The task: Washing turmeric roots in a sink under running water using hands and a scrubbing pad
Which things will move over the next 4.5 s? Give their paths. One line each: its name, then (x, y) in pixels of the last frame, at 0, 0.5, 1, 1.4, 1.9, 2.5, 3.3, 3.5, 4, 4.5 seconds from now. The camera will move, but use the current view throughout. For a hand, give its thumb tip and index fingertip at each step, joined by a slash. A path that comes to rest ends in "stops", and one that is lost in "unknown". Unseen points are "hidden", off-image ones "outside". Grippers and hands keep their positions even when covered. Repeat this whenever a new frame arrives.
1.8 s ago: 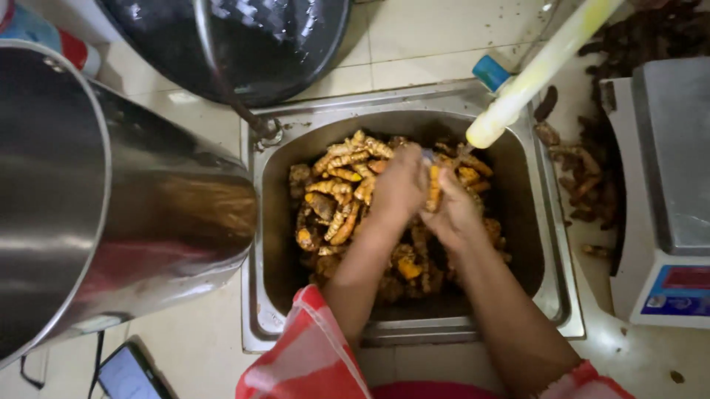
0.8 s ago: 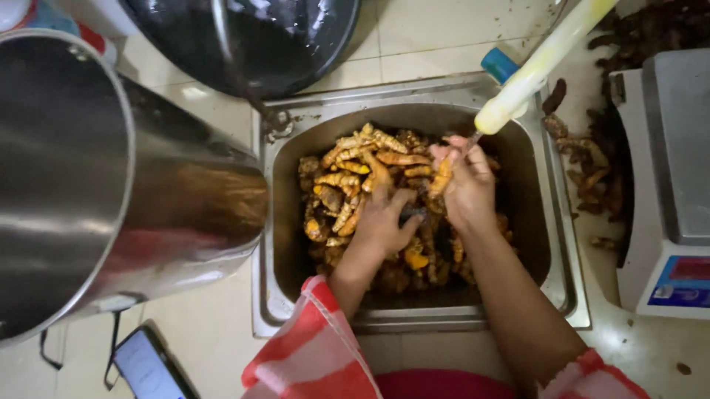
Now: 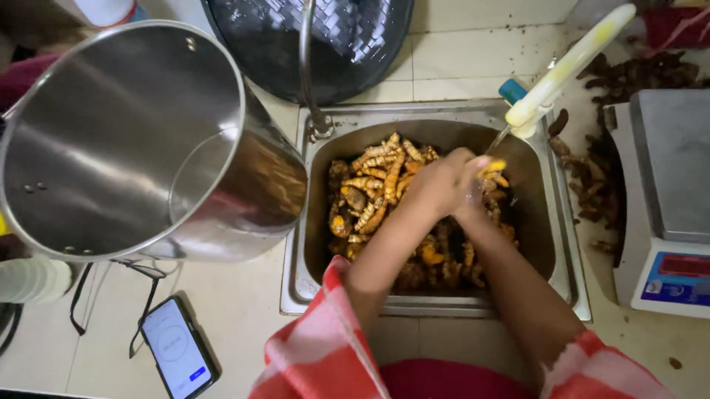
grey mesh scrubbing pad: (420, 208) (420, 208) (420, 208) (424, 206) (428, 204) (485, 176) (444, 133) (461, 169) (465, 175) (477, 188)
ridged orange turmeric root: (491, 167) (219, 112) hidden hidden hidden hidden hidden hidden hidden hidden
long curved turmeric root: hidden (455, 176) (470, 180) (485, 191) (464, 177) (467, 181) (472, 187) (472, 201) (468, 202) (472, 210)
left hand: (485, 161)/(477, 164) (234, 133)/(201, 100) (383, 150)/(398, 130) (478, 171)/(472, 172) (416, 202)/(420, 190) (494, 187)/(477, 165) (449, 138)/(435, 127) (465, 178)/(465, 163) (455, 185)/(460, 171) (469, 194)/(476, 177)
right hand: (461, 156)/(453, 148) (480, 171)/(474, 177) (498, 173)/(482, 188) (495, 181)/(475, 165) (478, 190)/(470, 176) (477, 196)/(479, 198) (475, 189)/(470, 180) (474, 190)/(464, 185) (469, 191)/(468, 199) (466, 199)/(478, 215)

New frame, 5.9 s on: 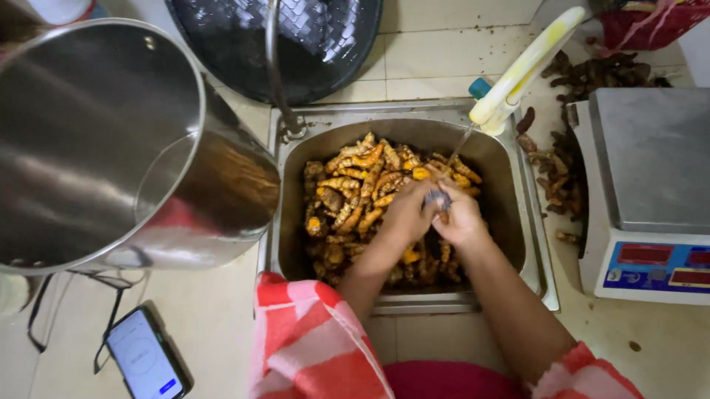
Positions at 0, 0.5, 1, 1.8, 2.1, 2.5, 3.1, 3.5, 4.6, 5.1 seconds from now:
grey mesh scrubbing pad: (437, 201) (435, 199) (408, 216) (376, 206) (376, 206) (376, 206) (376, 206) (376, 206) (376, 206) (396, 208)
long curved turmeric root: (423, 175) (442, 179) (446, 189) (480, 119) (488, 141) (484, 176) (445, 216) (129, 145) (186, 129) (186, 129)
pale knobbly turmeric root: hidden hidden hidden hidden hidden hidden hidden (433, 179) (452, 187) (439, 187)
left hand: (440, 203)/(439, 189) (436, 203)/(438, 186) (411, 223)/(407, 206) (494, 132)/(489, 125) (481, 150)/(479, 123) (441, 155)/(460, 141) (413, 182)/(425, 138) (138, 160)/(119, 83) (432, 183)/(441, 181) (388, 225)/(392, 195)
right hand: (438, 169)/(434, 177) (443, 166)/(441, 159) (447, 179)/(452, 166) (440, 149)/(430, 146) (373, 193)/(358, 169) (391, 186)/(390, 168) (440, 161)/(428, 172) (443, 168)/(429, 160) (479, 172)/(473, 183) (451, 188)/(442, 184)

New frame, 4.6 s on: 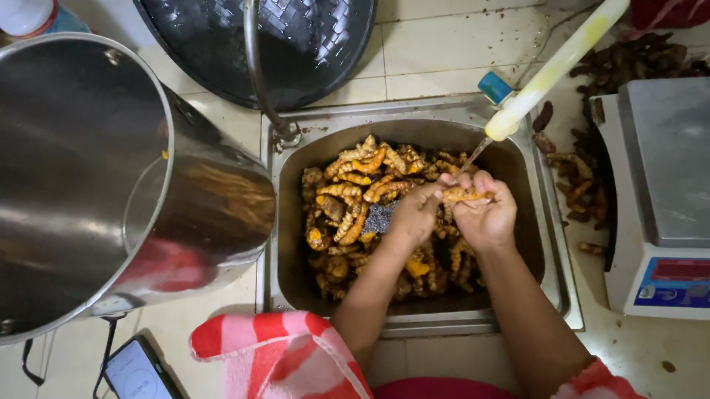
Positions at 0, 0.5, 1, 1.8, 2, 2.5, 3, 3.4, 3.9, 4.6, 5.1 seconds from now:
grey mesh scrubbing pad: (380, 218) (403, 218) (414, 204) (431, 181) (435, 175) (448, 174) (465, 195) (463, 193) (459, 191) (413, 174) (419, 172)
pale knobbly turmeric root: (464, 196) (449, 193) (454, 200) (453, 193) (455, 190) (457, 196) (462, 208) (452, 197) (459, 209) (453, 188) (450, 190)
left hand: (442, 192)/(451, 188) (395, 236)/(398, 203) (448, 188)/(441, 180) (443, 189)/(448, 181) (424, 171)/(420, 161) (442, 178)/(445, 170) (436, 177)/(439, 163) (431, 174)/(440, 177) (449, 196)/(454, 188) (402, 175)/(409, 167) (415, 177)/(420, 168)
right hand: (493, 180)/(487, 191) (462, 194)/(452, 190) (453, 188)/(451, 203) (460, 187)/(451, 206) (469, 178)/(456, 198) (464, 181)/(458, 182) (459, 187)/(457, 192) (460, 186)/(454, 188) (459, 192)/(453, 185) (460, 188)/(452, 176) (455, 192)/(456, 180)

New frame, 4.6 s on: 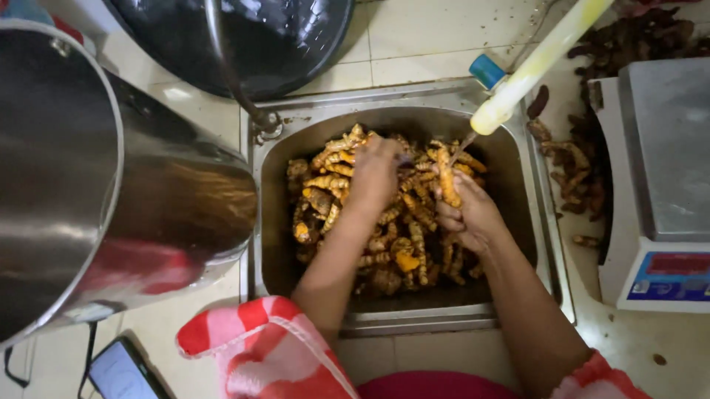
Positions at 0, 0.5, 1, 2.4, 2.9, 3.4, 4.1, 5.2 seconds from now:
grey mesh scrubbing pad: (404, 164) (411, 161) (416, 161) (421, 144) (421, 144) (421, 144) (439, 150) (413, 189)
pale knobbly turmeric root: (446, 177) (443, 179) (443, 176) (435, 163) (24, 179) hidden hidden hidden
stubby bright orange turmeric chunk: (405, 258) (405, 258) (405, 258) (405, 258) (419, 222) (455, 172) (460, 170) (461, 182)
left hand: (393, 165)/(400, 156) (406, 166)/(411, 157) (408, 165)/(412, 156) (443, 174)/(439, 169) (74, 191)/outside (63, 194)/(15, 130) (433, 149)/(434, 143) (405, 185)/(414, 172)
right hand: (452, 178)/(445, 165) (448, 182)/(449, 168) (445, 182)/(439, 170) (401, 240)/(405, 221) (410, 234)/(408, 214) (483, 155)/(442, 155) (466, 168)/(454, 160) (483, 161)/(457, 164)

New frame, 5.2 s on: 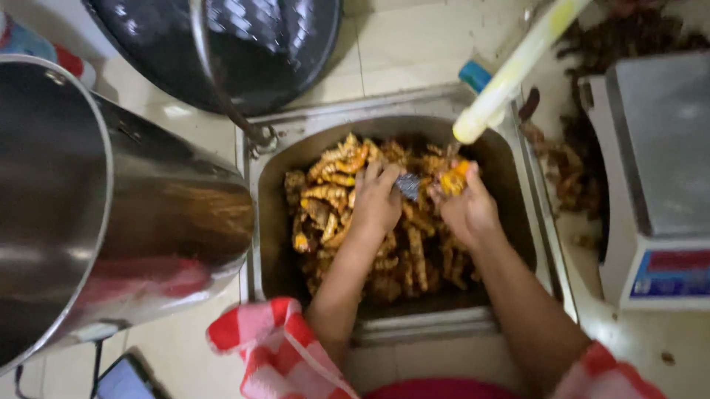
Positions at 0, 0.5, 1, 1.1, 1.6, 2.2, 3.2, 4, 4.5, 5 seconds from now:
grey mesh scrubbing pad: (407, 186) (440, 193) (406, 181) (420, 186) (397, 170) (434, 165) (449, 168) (441, 181) (426, 181) (411, 179)
stubby bright orange turmeric chunk: (454, 177) (447, 177) (440, 177) (443, 179) (437, 182) (448, 175) hidden hidden (445, 176) (446, 174)
left hand: (399, 182)/(408, 169) (422, 193)/(438, 177) (396, 179)/(413, 163) (411, 182)/(430, 164) (406, 173)/(400, 158) (437, 166)/(431, 166) (447, 176)/(443, 165) (435, 185)/(438, 177) (422, 188)/(424, 182) (406, 185)/(405, 177)
right hand: (476, 156)/(450, 160) (461, 159)/(439, 165) (459, 159)/(436, 162) (456, 157)/(431, 163) (445, 162)/(444, 174) (468, 154)/(452, 153) (460, 150)/(442, 167) (450, 149)/(434, 166) (458, 144)/(438, 159) (471, 149)/(440, 159)

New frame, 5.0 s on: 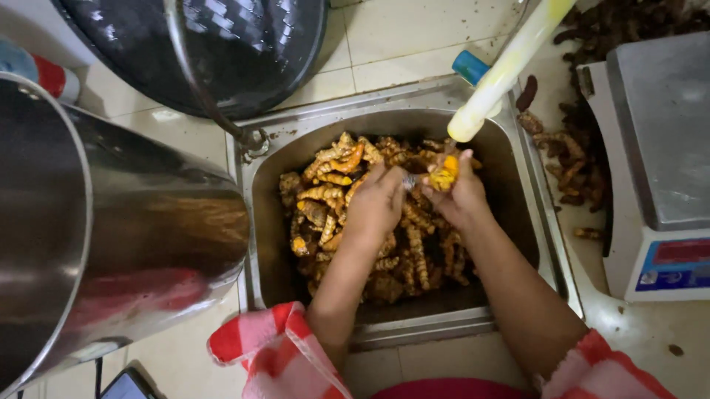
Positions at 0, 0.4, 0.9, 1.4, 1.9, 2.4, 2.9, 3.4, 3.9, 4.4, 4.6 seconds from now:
grey mesh scrubbing pad: (408, 182) (421, 176) (448, 174) (454, 188) (426, 171) (431, 145) (431, 176) (420, 181) (445, 198) (436, 215) (404, 187)
left hand: (403, 188)/(402, 180) (414, 189)/(421, 168) (439, 181)/(441, 165) (448, 188)/(440, 180) (428, 176)/(422, 162) (436, 156)/(430, 150) (433, 186)/(427, 175) (427, 189)/(423, 178) (444, 203)/(438, 190) (442, 213)/(439, 203) (409, 189)/(403, 175)
right hand: (468, 147)/(437, 159) (459, 150)/(441, 166) (463, 151)/(445, 167) (453, 161)/(441, 176) (437, 159)/(423, 178) (440, 158)/(425, 172) (434, 158)/(427, 174) (447, 157)/(436, 168) (461, 150)/(445, 163) (459, 149)/(438, 166) (464, 145)/(416, 165)

